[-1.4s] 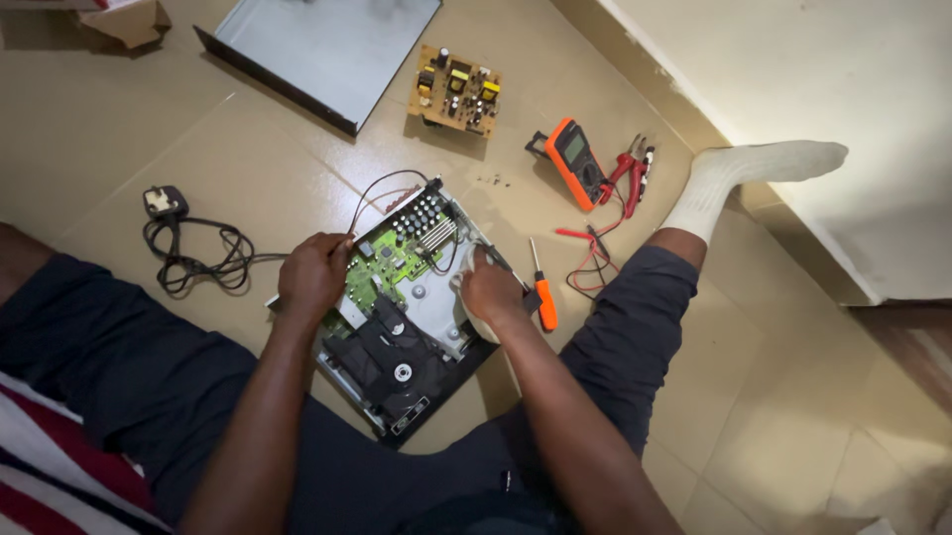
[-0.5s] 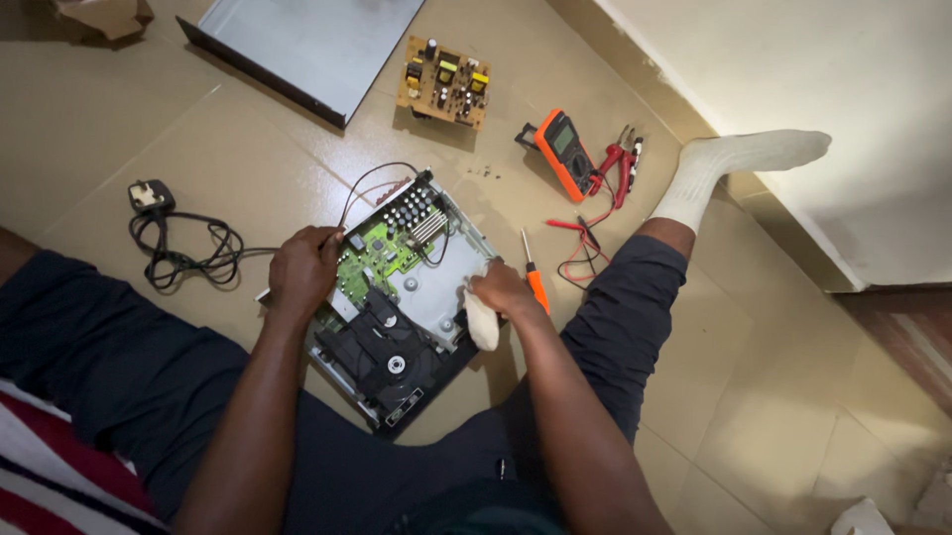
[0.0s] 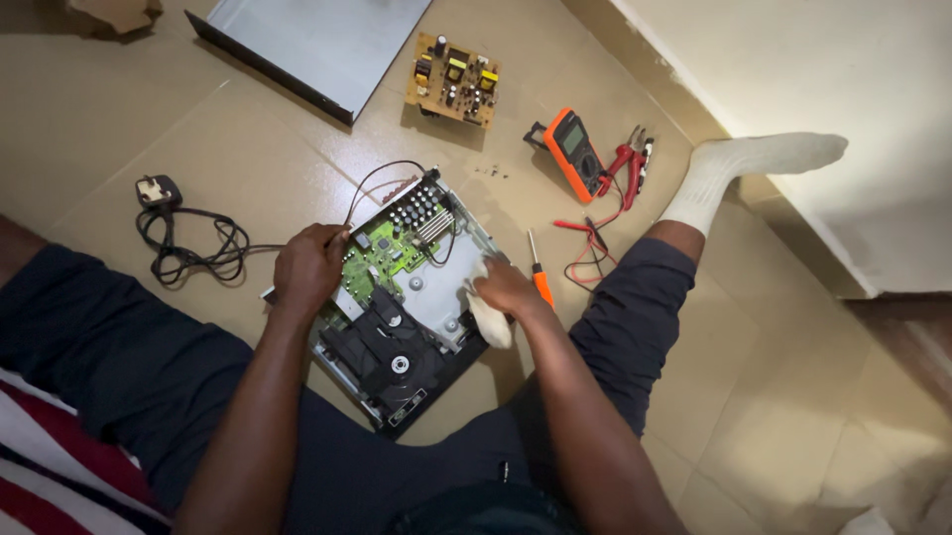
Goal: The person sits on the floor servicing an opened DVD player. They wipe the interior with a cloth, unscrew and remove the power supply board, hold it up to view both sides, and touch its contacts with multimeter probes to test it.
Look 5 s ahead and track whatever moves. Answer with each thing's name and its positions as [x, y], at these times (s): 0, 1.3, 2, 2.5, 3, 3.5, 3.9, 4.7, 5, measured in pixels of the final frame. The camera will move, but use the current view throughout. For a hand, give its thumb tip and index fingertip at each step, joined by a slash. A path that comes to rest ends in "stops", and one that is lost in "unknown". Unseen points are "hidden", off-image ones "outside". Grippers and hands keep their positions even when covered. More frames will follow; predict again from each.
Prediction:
white cloth with dark stripes: [489, 318] [467, 278] [468, 302] [470, 303] [468, 302] [471, 296] [472, 301] [443, 300] [435, 302]
right hand: [476, 280]/[486, 260] [459, 241]/[464, 215] [450, 273]/[472, 236] [458, 280]/[466, 240] [459, 284]/[450, 246] [473, 280]/[474, 233] [468, 291]/[464, 239] [448, 310]/[435, 264] [429, 314]/[419, 271]

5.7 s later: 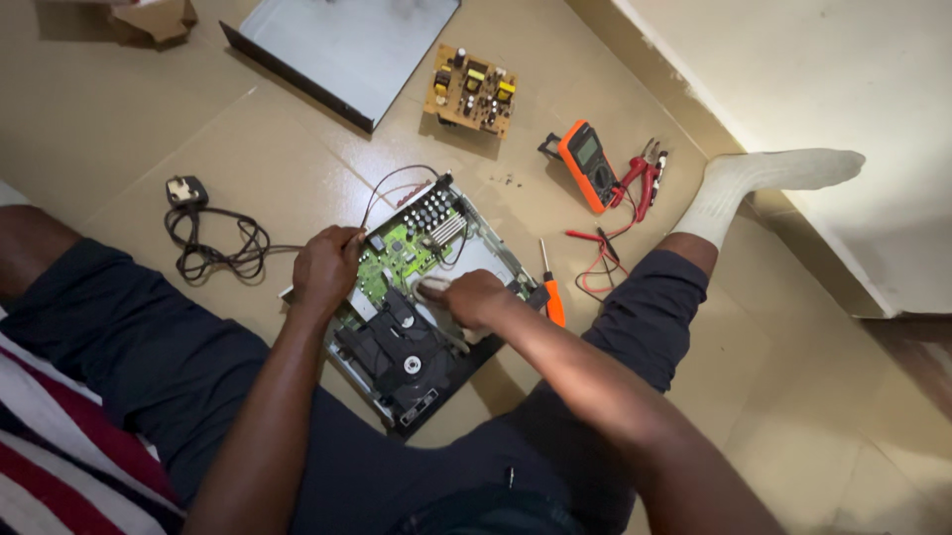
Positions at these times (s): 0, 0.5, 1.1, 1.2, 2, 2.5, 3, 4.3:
opened DVD player: [415, 303] [410, 299] [412, 300] [411, 298] [410, 297] [410, 300] [409, 298] outside
white cloth with dark stripes: [445, 309] [443, 319] [467, 301] [448, 303] [476, 300] [473, 322] [456, 335] outside
left hand: [362, 234]/[363, 230] [359, 228]/[361, 225] [360, 227]/[361, 224] [360, 228]/[362, 225] [359, 228]/[361, 225] [359, 230]/[360, 227] [359, 230]/[360, 227] outside
right hand: [463, 310]/[418, 289] [467, 325]/[454, 325] [479, 313]/[460, 279] [464, 314]/[448, 287] [482, 282]/[489, 241] [480, 308]/[484, 301] [457, 330]/[464, 325] outside

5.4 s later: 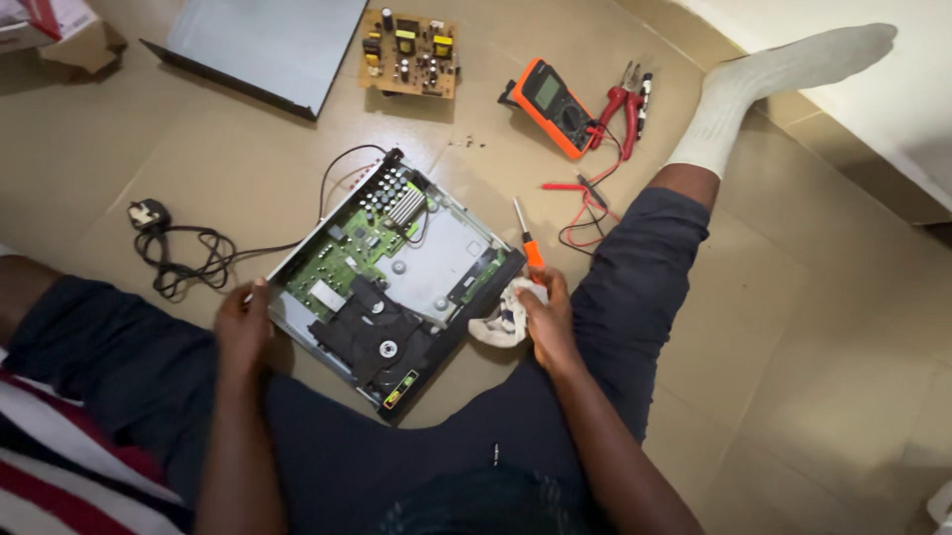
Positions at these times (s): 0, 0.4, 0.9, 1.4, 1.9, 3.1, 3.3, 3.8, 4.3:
opened DVD player: [390, 287] [366, 225] [356, 128] [309, 157] [359, 125] [353, 91] [348, 113] [394, 122] [404, 127]
white cloth with dark stripes: [506, 315] [467, 248] [479, 167] [466, 167] [456, 168] [442, 123] [425, 118] [450, 79] [440, 67]
left hand: [260, 272]/[255, 277] [251, 198]/[258, 208] [230, 124]/[236, 137] [219, 140]/[227, 149] [266, 90]/[272, 96] [287, 76]/[279, 78] [264, 108]/[266, 118] [330, 140]/[331, 139] [358, 136]/[359, 139]
right hand: [522, 290]/[532, 271] [466, 214]/[474, 204] [491, 146]/[491, 135] [542, 215]/[547, 227] [463, 143]/[460, 140] [443, 102]/[438, 96] [418, 99]/[417, 93] [440, 74]/[442, 62] [434, 67]/[435, 57]

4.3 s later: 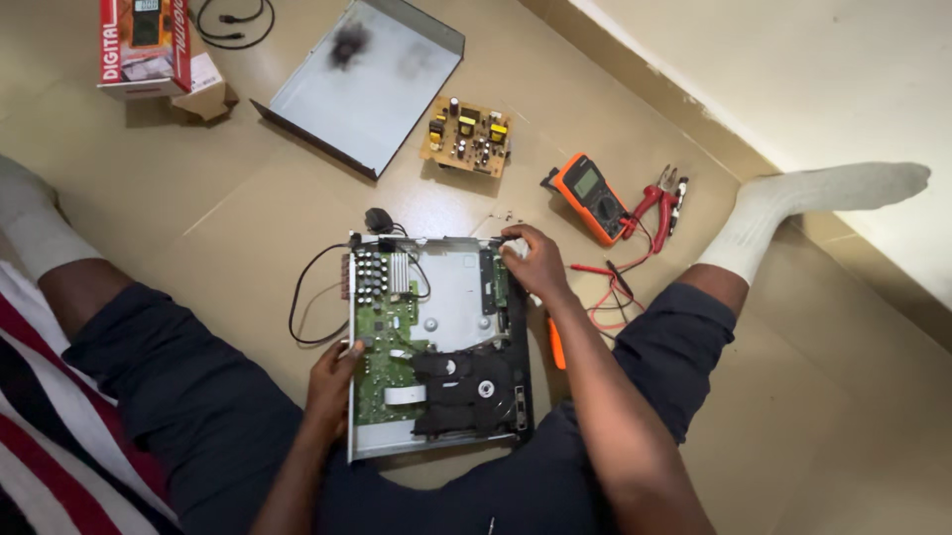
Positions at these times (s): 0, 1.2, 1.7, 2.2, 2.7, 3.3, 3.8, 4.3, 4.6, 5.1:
opened DVD player: [437, 343] [439, 337] [402, 326] [408, 304] [405, 322] [401, 320] [414, 288] stops
white cloth with dark stripes: [513, 250] hidden [271, 185] [723, 390] hidden hidden hidden outside [721, 492] [516, 328]
black power cord with plug: [378, 226] [333, 266] [218, 275] stops
left hand: [359, 346]/[365, 343] [387, 348]/[391, 344] [364, 331]/[364, 337] [348, 320]/[356, 327] [363, 352]/[366, 344] [365, 352]/[358, 342] [325, 331]/[326, 334] [354, 320]/[357, 312] [469, 346]/[474, 338] [457, 330]/[457, 315]
right hand: [503, 250]/[507, 234] [318, 211]/[341, 192] [243, 180]/[239, 148] [755, 367]/[769, 346] [685, 490]/[701, 484] [477, 336]/[481, 328] [560, 301]/[564, 301] outside/[666, 522] [732, 475]/[743, 469] [539, 332]/[552, 310]

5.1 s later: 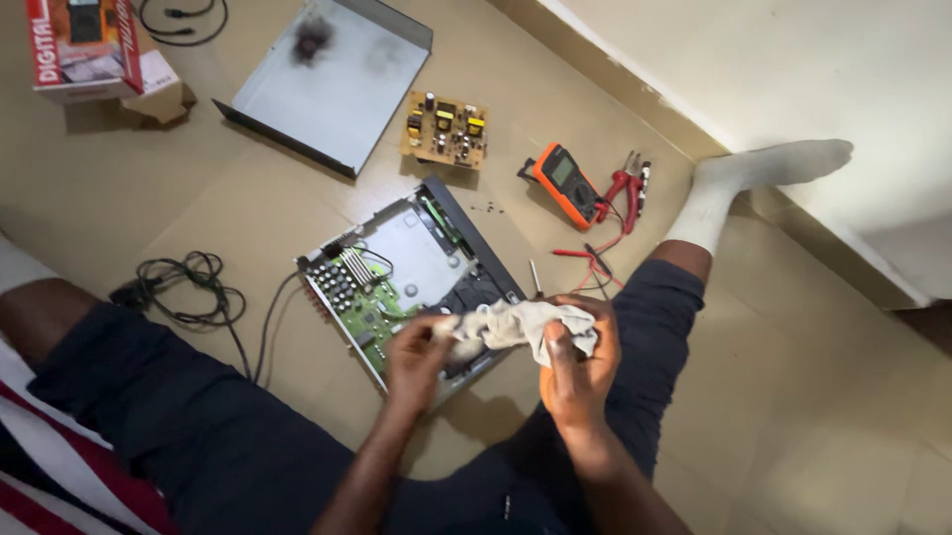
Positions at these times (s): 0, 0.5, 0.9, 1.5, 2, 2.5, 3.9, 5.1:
opened DVD player: [409, 285] [409, 285] [409, 285] [418, 304] stops
white cloth with dark stripes: [521, 328] [521, 350] [590, 342] [439, 287] [423, 279] [412, 283] [427, 283] [440, 293]
left hand: [455, 336]/[454, 320] [446, 330]/[447, 332] [502, 366]/[500, 349] [395, 260]/[403, 256] [379, 243]/[379, 246] stops
right hand: [555, 332]/[562, 309] [606, 367]/[597, 370] [626, 300]/[613, 299] [448, 278]/[440, 261] [428, 260]/[430, 253] [409, 283]/[414, 276] [423, 284]/[421, 284] [434, 278]/[424, 282]

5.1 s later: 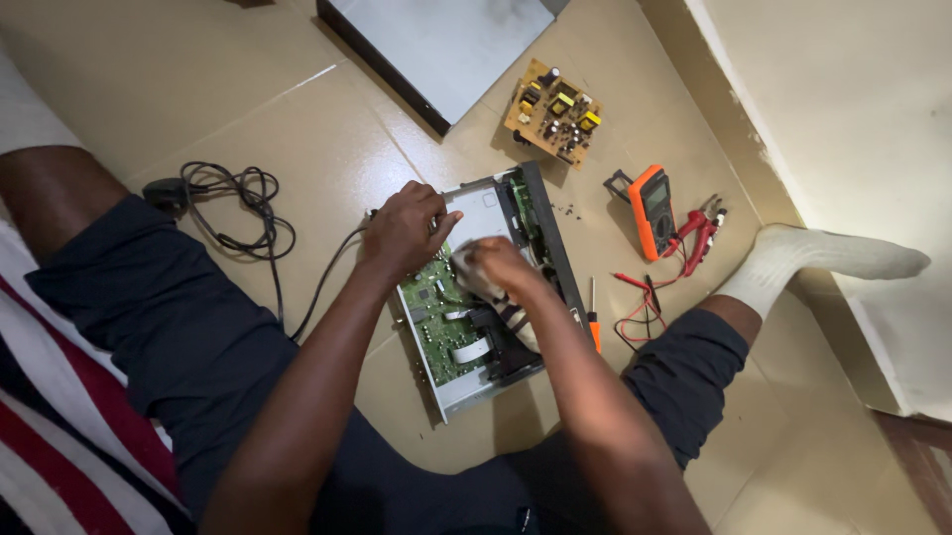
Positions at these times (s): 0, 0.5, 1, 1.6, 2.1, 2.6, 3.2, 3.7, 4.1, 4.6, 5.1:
white cloth with dark stripes: [474, 273] [472, 280] [469, 272] [458, 266] [466, 277] [464, 274] [505, 308] [482, 298] [484, 301] [493, 308] [490, 309]
right hand: [474, 257]/[460, 257] [468, 262]/[456, 263] [465, 245]/[462, 241] [452, 262]/[458, 256] [456, 269]/[461, 259] [458, 263]/[458, 257] [467, 269]/[462, 269] [462, 255]/[460, 254] stops

